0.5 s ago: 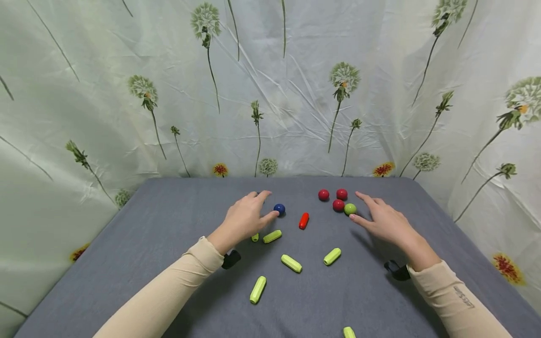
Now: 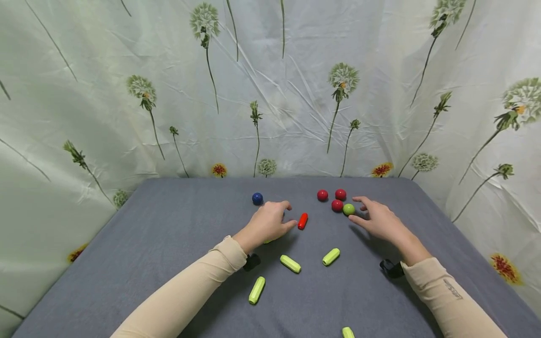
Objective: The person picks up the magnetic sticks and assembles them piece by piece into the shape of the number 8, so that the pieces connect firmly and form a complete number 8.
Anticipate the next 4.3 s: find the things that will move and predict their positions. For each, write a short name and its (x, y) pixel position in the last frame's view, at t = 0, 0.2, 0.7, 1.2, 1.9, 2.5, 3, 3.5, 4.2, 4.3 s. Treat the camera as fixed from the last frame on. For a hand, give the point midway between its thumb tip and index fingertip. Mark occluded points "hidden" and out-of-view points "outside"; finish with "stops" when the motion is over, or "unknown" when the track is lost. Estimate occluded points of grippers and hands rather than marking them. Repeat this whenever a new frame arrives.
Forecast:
green magnetic ball: (348, 209) (348, 209) (349, 209) (349, 209) (348, 210) (350, 214) (351, 215) (351, 217) (340, 222) (338, 223)
left hand: (292, 218) (295, 220) (300, 221) stops
right hand: (350, 209) (349, 209) (349, 210) (347, 210) (346, 210) (347, 213) (347, 214) (348, 217) (337, 223) (334, 224)

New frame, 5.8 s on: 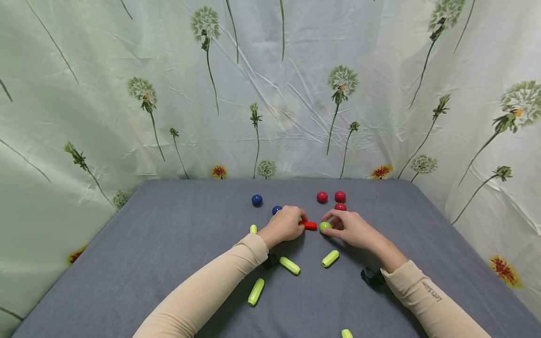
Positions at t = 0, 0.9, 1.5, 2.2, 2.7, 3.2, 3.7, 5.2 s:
left hand: (302, 226) (304, 226) (303, 222) (291, 206) (278, 205) (278, 208) (281, 211) (284, 218)

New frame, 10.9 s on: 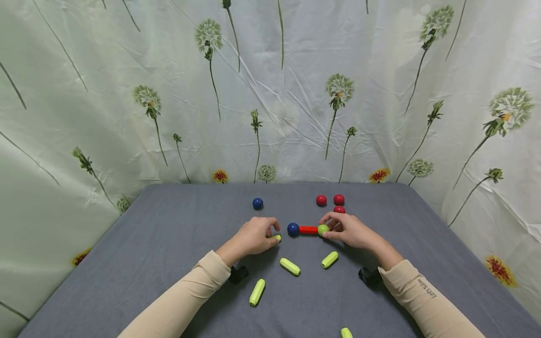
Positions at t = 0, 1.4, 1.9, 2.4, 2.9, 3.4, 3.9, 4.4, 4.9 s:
yellow-green magnetic stick: (276, 238) (277, 239) (278, 242) (281, 243) (285, 243) (288, 242) stops
left hand: (277, 238) (276, 244) (278, 245) (281, 245) (286, 245) (288, 242) stops

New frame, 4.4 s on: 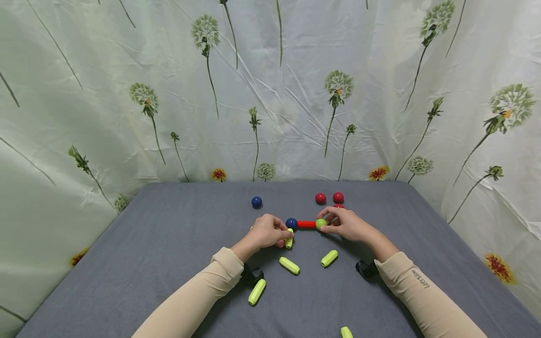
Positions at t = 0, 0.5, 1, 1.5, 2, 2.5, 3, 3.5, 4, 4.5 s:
left hand: (289, 237) (289, 237) (289, 237) (287, 232) (289, 230) (288, 230) (288, 230) (290, 228) (291, 223) (292, 223)
right hand: (318, 227) (318, 226) (318, 227) (318, 226) (318, 226) (318, 226) (335, 208) (340, 207) (337, 209) (335, 210)

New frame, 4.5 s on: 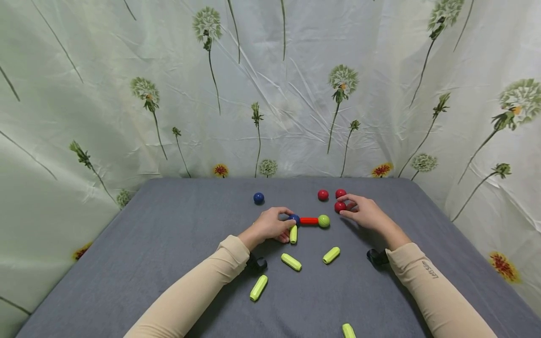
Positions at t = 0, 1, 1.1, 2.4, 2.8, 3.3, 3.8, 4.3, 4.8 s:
red magnetic ball: (340, 207) (341, 213) (340, 213) (322, 226) (314, 232) (308, 240) (302, 243) stops
right hand: (338, 208) (338, 214) (336, 214) (318, 228) (311, 235) (304, 242) (298, 246) stops

